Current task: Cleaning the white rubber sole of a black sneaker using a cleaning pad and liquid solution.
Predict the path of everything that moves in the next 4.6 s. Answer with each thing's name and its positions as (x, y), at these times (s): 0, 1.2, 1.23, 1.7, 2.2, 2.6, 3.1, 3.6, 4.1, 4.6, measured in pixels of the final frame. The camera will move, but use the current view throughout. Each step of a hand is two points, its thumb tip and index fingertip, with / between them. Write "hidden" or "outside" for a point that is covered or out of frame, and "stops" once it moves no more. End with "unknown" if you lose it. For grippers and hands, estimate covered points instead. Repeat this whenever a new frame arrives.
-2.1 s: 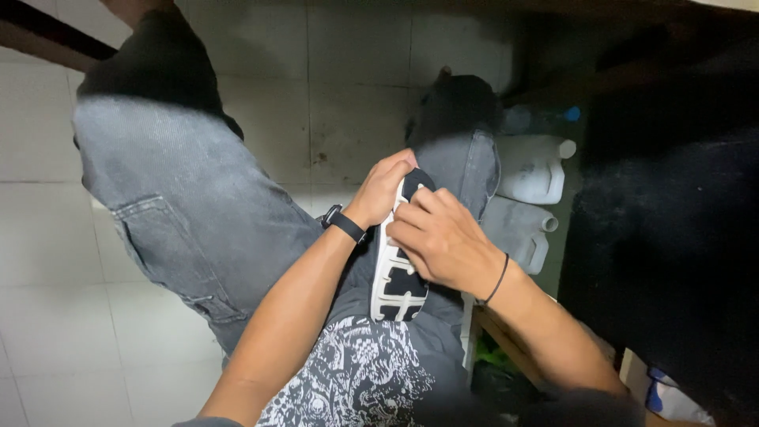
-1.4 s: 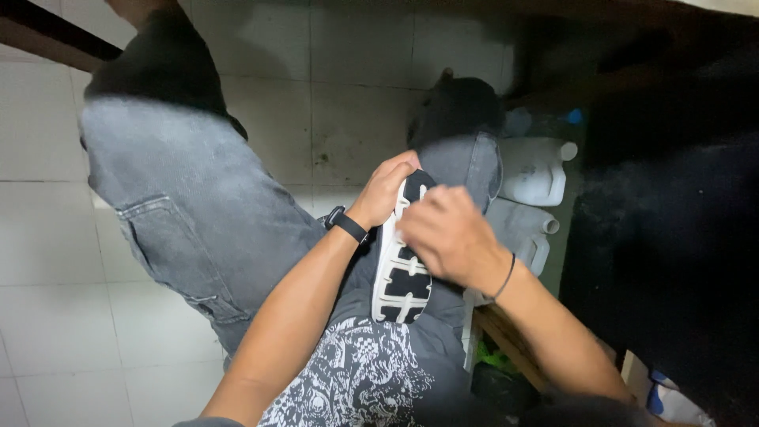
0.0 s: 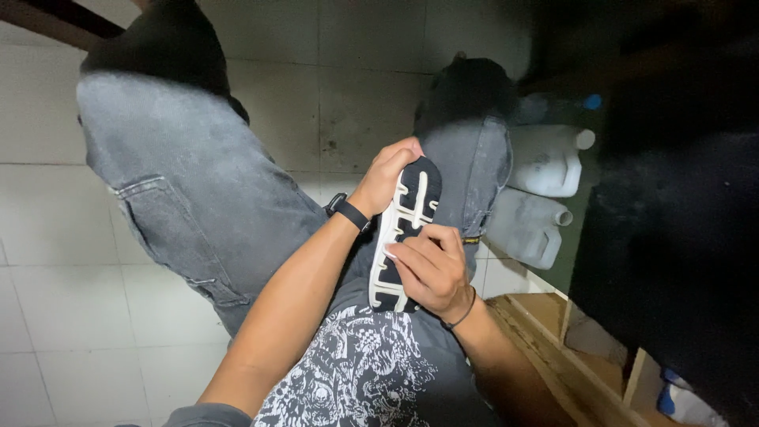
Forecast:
small white cleaning pad: (389, 251) hidden hidden hidden (376, 271) (384, 276) (377, 272) (401, 262) (387, 262) (406, 266)
right hand: (394, 248)/(388, 246) (400, 262)/(379, 257) (398, 257)/(380, 250) (385, 278)/(368, 272) (379, 273)/(374, 269) (389, 278)/(385, 274) (380, 268)/(376, 266) (404, 260)/(402, 258) (387, 256)/(385, 255) (406, 266)/(405, 262)

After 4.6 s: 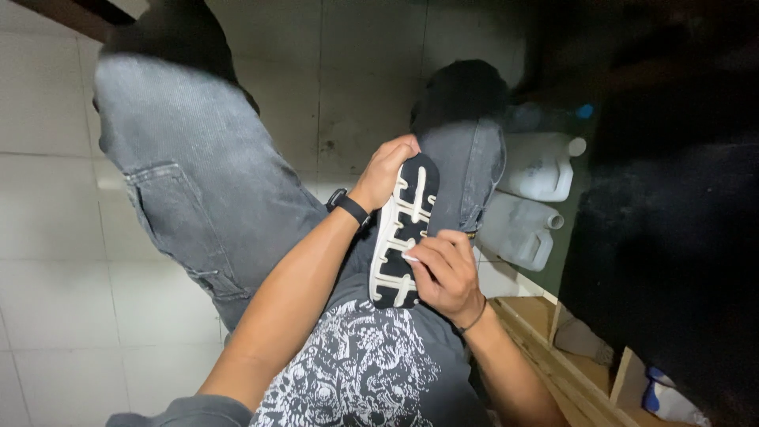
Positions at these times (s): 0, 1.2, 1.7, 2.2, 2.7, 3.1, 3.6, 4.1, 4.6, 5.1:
black sandal with black-and-white sole: (404, 230) (403, 229) (405, 228) (404, 229) (407, 228) (403, 231) (430, 200) (413, 213) (417, 182) (405, 176)
small white cleaning pad: (409, 257) (381, 256) (371, 283) (403, 289) (370, 284) (386, 285) (522, 223) (438, 123) (471, 188) (423, 168)
left hand: (414, 149)/(418, 159) (413, 147)/(415, 162) (413, 147)/(416, 161) (410, 147)/(416, 158) (411, 149)/(416, 162) (412, 151)/(416, 164) (330, 150)/(363, 122) (410, 153)/(426, 133) (400, 124)/(409, 117) (393, 113)/(398, 124)
right hand: (410, 257)/(408, 254) (383, 254)/(378, 246) (376, 288)/(370, 281) (411, 296)/(403, 286) (377, 291)/(368, 281) (390, 296)/(386, 288) (532, 227)/(520, 212) (451, 123)/(438, 110) (473, 186)/(468, 182) (429, 166)/(425, 164)

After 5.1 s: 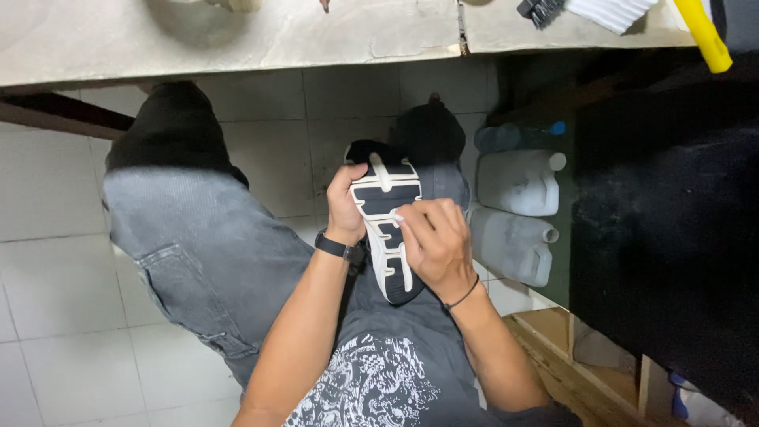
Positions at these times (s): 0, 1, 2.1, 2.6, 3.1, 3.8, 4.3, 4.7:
black sandal with black-and-white sole: (387, 221) (388, 218) (392, 218) (384, 216) (389, 219) (342, 236) (304, 206) (291, 209)
small white cleaning pad: (396, 217) (383, 222) (374, 224) (371, 233) (371, 221) (405, 221) hidden hidden
left hand: (367, 165)/(373, 174) (363, 165)/(366, 177) (355, 169)/(369, 172) (351, 160)/(359, 175) (349, 168)/(360, 184) (245, 149)/(280, 154) (183, 141)/(214, 114) (162, 148)/(193, 127)
right hand: (401, 215)/(398, 213) (382, 219)/(380, 218) (378, 233)/(373, 227) (375, 240)/(372, 233) (376, 227)/(371, 224) (410, 226)/(422, 204) unknown

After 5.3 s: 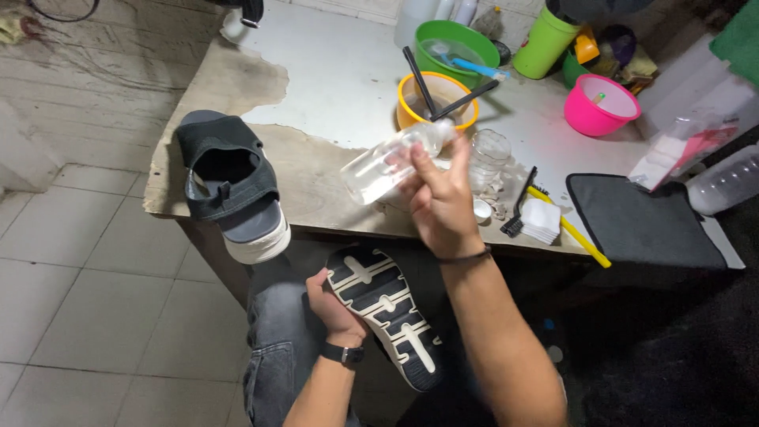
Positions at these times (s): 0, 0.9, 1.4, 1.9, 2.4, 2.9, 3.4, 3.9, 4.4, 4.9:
black sandal with black-and-white sole: (382, 311) (387, 299) (399, 312) (397, 314) (398, 309) (402, 317) stops
small white cleaning pad: (448, 132) (434, 254) (429, 301) (425, 310) (422, 298) (436, 298) (441, 299) (426, 310) (433, 301) (440, 297)
clear plastic bottle of solution: (395, 161) (380, 182) stops
left hand: (328, 270)/(348, 264) (335, 271)/(353, 270) (365, 303)/(371, 286) (369, 311)/(373, 291) (374, 311)/(377, 288) (371, 316)/(375, 296) (373, 313)/(376, 290) (370, 315)/(374, 292) (367, 325)/(371, 302) (373, 320)/(377, 297)

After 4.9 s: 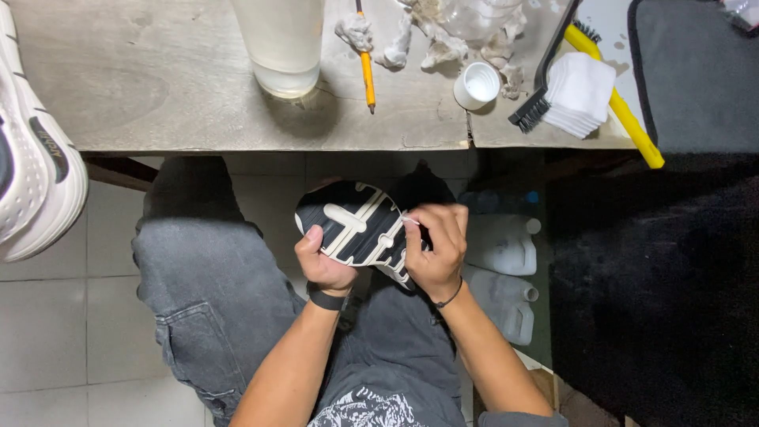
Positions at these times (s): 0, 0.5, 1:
small white cleaning pad: (409, 221) (396, 230) (380, 242)
right hand: (404, 223)/(402, 228) (397, 227)/(395, 229) (381, 243)/(381, 242)

